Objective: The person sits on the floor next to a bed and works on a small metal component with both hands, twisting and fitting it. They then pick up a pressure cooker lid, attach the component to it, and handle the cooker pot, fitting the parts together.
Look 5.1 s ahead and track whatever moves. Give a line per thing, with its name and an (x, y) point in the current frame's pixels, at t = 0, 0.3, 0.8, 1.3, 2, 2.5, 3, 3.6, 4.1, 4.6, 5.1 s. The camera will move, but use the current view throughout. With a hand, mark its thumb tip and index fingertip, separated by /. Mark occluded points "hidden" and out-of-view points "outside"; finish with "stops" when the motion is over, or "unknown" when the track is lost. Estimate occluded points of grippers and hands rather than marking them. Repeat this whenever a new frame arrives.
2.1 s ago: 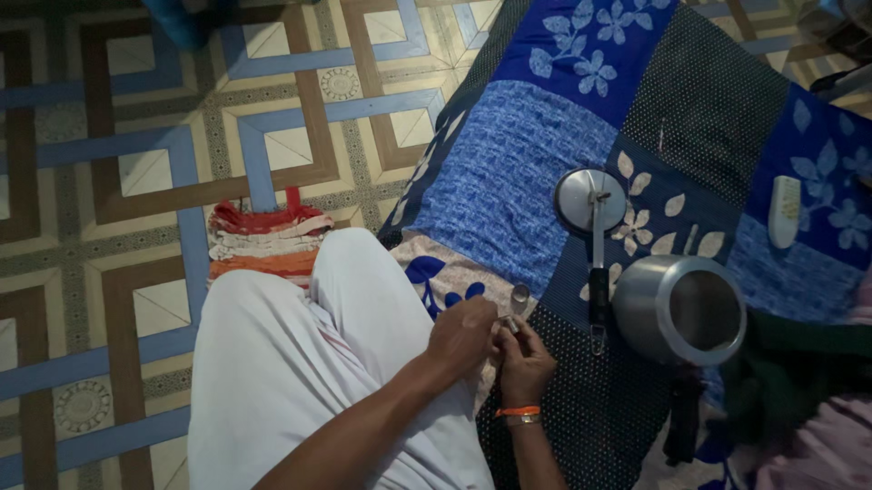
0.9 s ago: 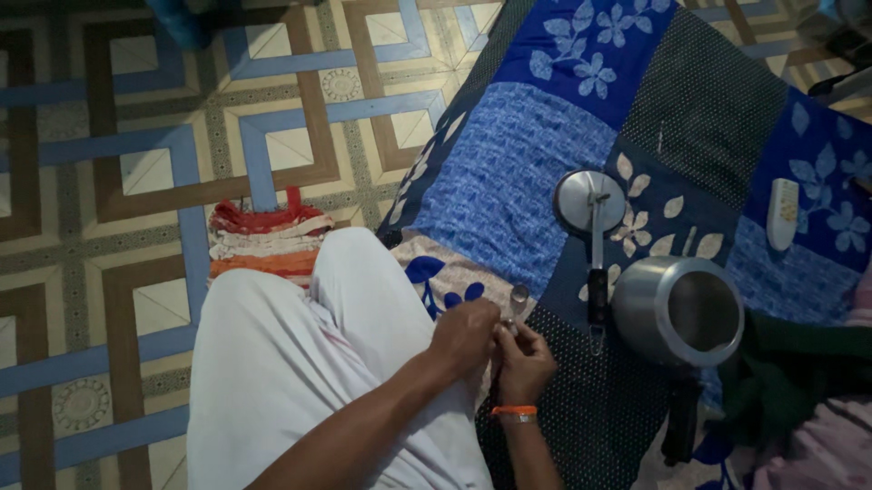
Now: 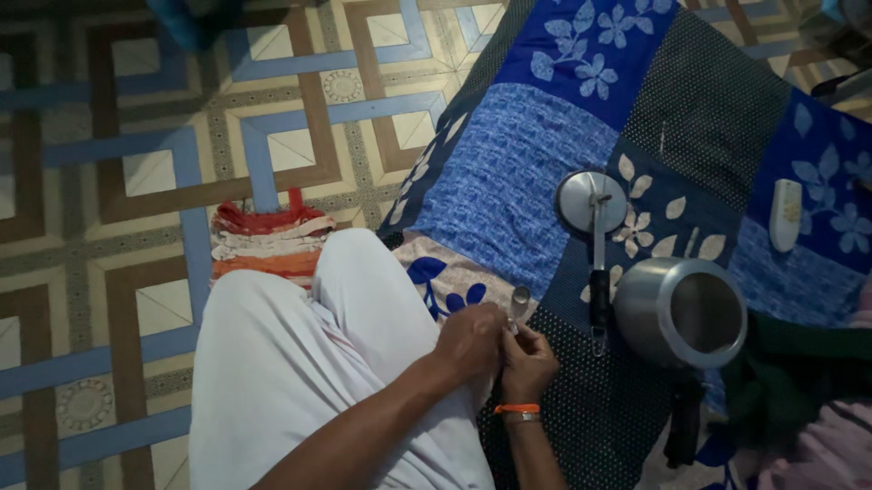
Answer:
small steel pressure valve weight: (511, 327) (512, 323) (532, 324) (541, 308) (553, 286) stops
left hand: (502, 328)/(498, 327) (508, 341)/(493, 325) (496, 318)/(496, 311) (488, 318)/(490, 306) (494, 314)/(494, 305) (498, 318)/(496, 318) (500, 317)/(503, 312) (500, 315)/(501, 314) (499, 321)/(498, 315) (495, 313)/(493, 311) (503, 313)/(499, 306)
right hand: (507, 329)/(514, 323) (509, 328)/(515, 320) (527, 326)/(535, 318) (550, 285)/(557, 277) (513, 305)/(527, 294) (511, 313)/(512, 295) (513, 312)/(515, 292) (513, 315)/(516, 295) (512, 310)/(514, 290) stops

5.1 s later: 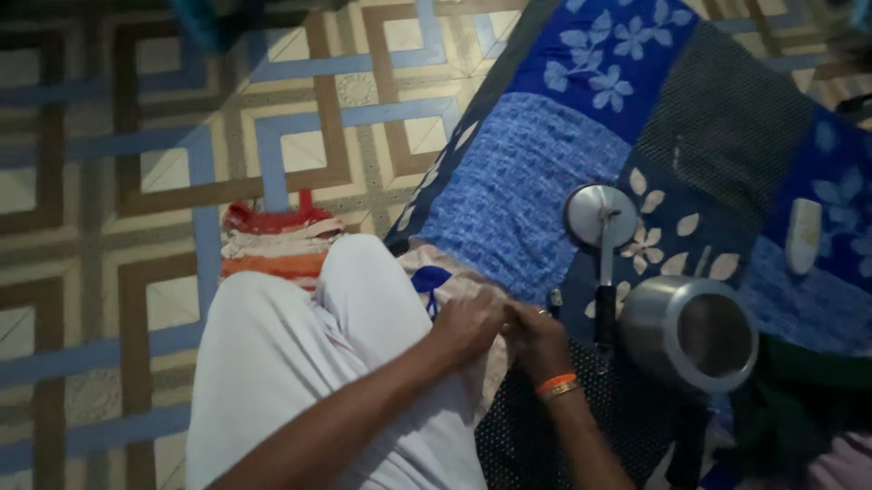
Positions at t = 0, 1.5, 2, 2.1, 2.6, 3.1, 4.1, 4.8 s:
left hand: (500, 327)/(497, 319) (484, 329)/(481, 328) (489, 331)/(485, 335) (482, 334)/(486, 334) (483, 332)/(482, 325) (483, 334)/(486, 329) (481, 346)/(482, 344) (478, 330)/(490, 321)

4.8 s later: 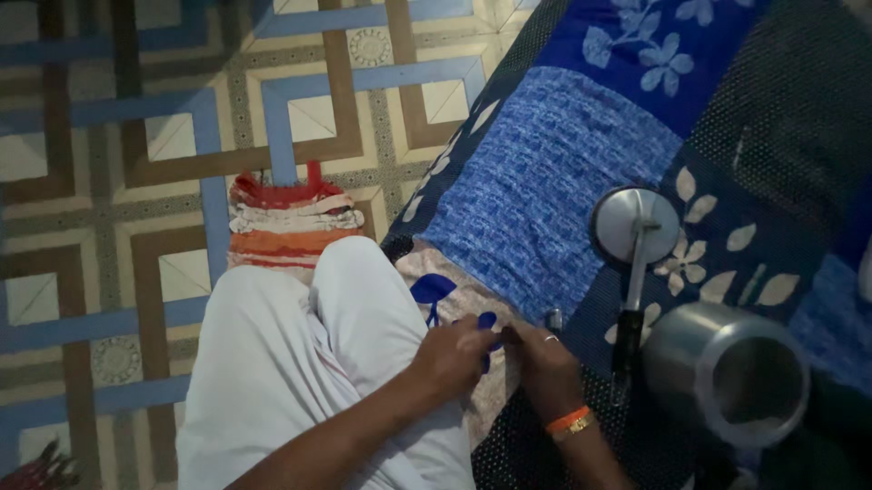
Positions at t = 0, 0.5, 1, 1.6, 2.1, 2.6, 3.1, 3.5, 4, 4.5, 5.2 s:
left hand: (482, 352)/(496, 343) (491, 353)/(497, 338) (488, 361)/(495, 355) (481, 357)/(482, 347) (478, 360)/(485, 342) (480, 364)/(487, 345) (475, 366)/(481, 359) (479, 369)/(480, 365) (481, 364)/(485, 356) (481, 361)/(487, 353) (484, 358)/(485, 356)

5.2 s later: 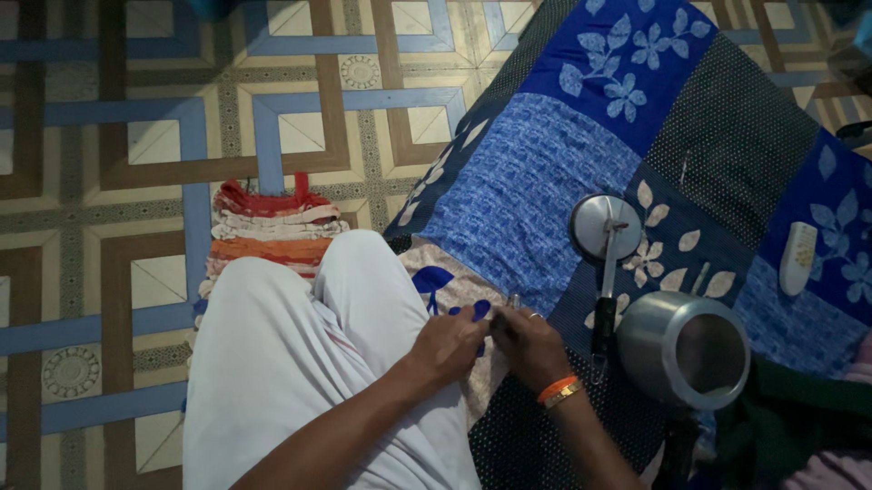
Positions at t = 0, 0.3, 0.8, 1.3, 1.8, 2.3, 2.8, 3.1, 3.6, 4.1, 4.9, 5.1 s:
small round metal valve cap: (499, 321) (495, 320) hidden hidden hidden hidden (515, 316) (513, 319) (508, 324) (503, 328) (490, 302) (492, 306)
yellow-handled screwdriver: hidden hidden hidden hidden hidden hidden hidden (509, 355) (489, 393) stops
left hand: (480, 334)/(480, 333) (479, 337)/(476, 340) (474, 347)/(473, 347) (475, 336)/(476, 334) (486, 327)/(481, 341) (473, 341)/(472, 342) (476, 336)/(483, 329) (497, 361)/(498, 350) (516, 347)/(524, 332) (492, 322)/(510, 317) (484, 297)/(498, 290) (480, 300)/(495, 295)
right hand: (495, 328)/(497, 309) (491, 329)/(491, 308) (491, 330)/(490, 307) (497, 325)/(496, 307) (501, 327)/(499, 309) (496, 330)/(493, 315) (520, 324)/(524, 313) (605, 339)/(604, 332) (516, 349)/(516, 343) (515, 352)/(520, 345) (503, 319)/(528, 297) (505, 309)/(515, 298)

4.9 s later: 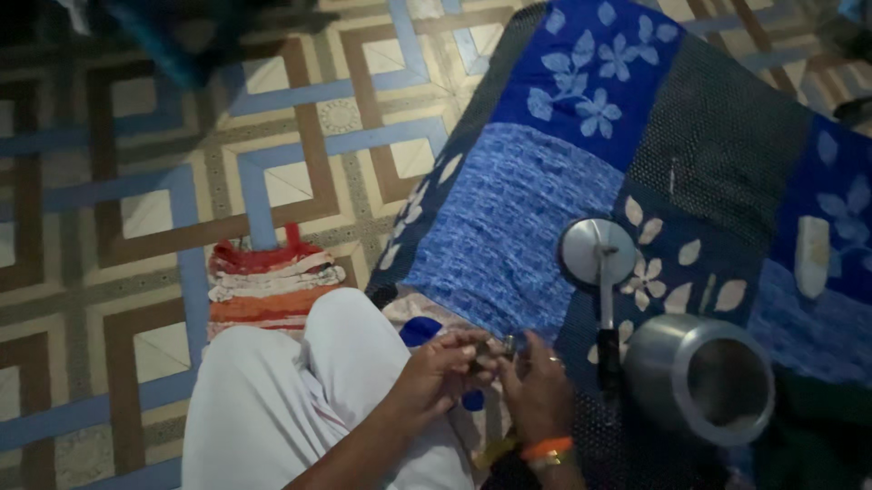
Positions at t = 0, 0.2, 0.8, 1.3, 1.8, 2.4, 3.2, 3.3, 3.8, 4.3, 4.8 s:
small steel pressure valve weight: (512, 346) (509, 344) (502, 357) (495, 358) (488, 359) (483, 366) (480, 359) (483, 362) (489, 366) (492, 371) (494, 378)
yellow-handled screwdriver: (496, 451) (496, 451) (496, 451) (496, 451) (496, 451) (496, 451) (496, 451) (496, 451) (496, 451) (507, 433) (510, 435)
left hand: (475, 348)/(490, 336) (473, 348)/(490, 339) (472, 341)/(480, 340) (482, 349)/(493, 344) (477, 351)/(487, 343) (477, 357)/(488, 350) (480, 361)/(482, 345) (483, 364)/(485, 350) (492, 363)/(497, 347) (491, 374)/(497, 354) (495, 376)/(502, 357)
right hand: (503, 363)/(526, 335) (504, 352)/(513, 338) (501, 369)/(507, 350) (493, 369)/(499, 348) (491, 367)/(496, 348) (491, 369)/(498, 352) (490, 366)/(492, 354) (496, 365)/(493, 357) (527, 379)/(524, 362) (565, 415)/(563, 400) (558, 407)/(562, 399)

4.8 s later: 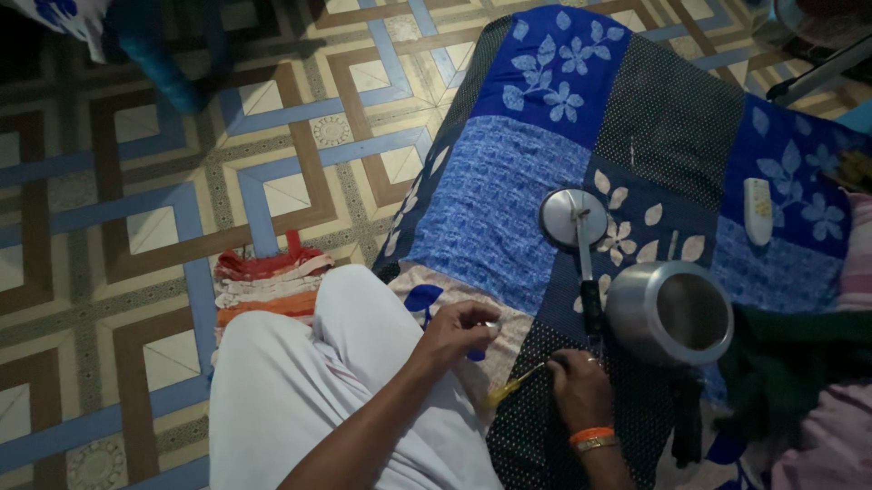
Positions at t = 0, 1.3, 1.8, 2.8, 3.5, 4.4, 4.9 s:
small steel pressure valve weight: (492, 327) (506, 327) (511, 328) (502, 332) (504, 320) (523, 277) (519, 277)
left hand: (493, 331)/(498, 316) (501, 332)/(507, 318) (503, 334)/(508, 323) (501, 331)/(505, 327) (492, 319)/(498, 317) (514, 278)/(522, 274) (510, 275)/(520, 272)
right hand: (552, 361)/(556, 355) (519, 328)/(512, 320) (526, 329)/(518, 318) (517, 333)/(512, 328) (517, 326)/(511, 318) (534, 282)/(529, 275) (531, 282)/(527, 275)

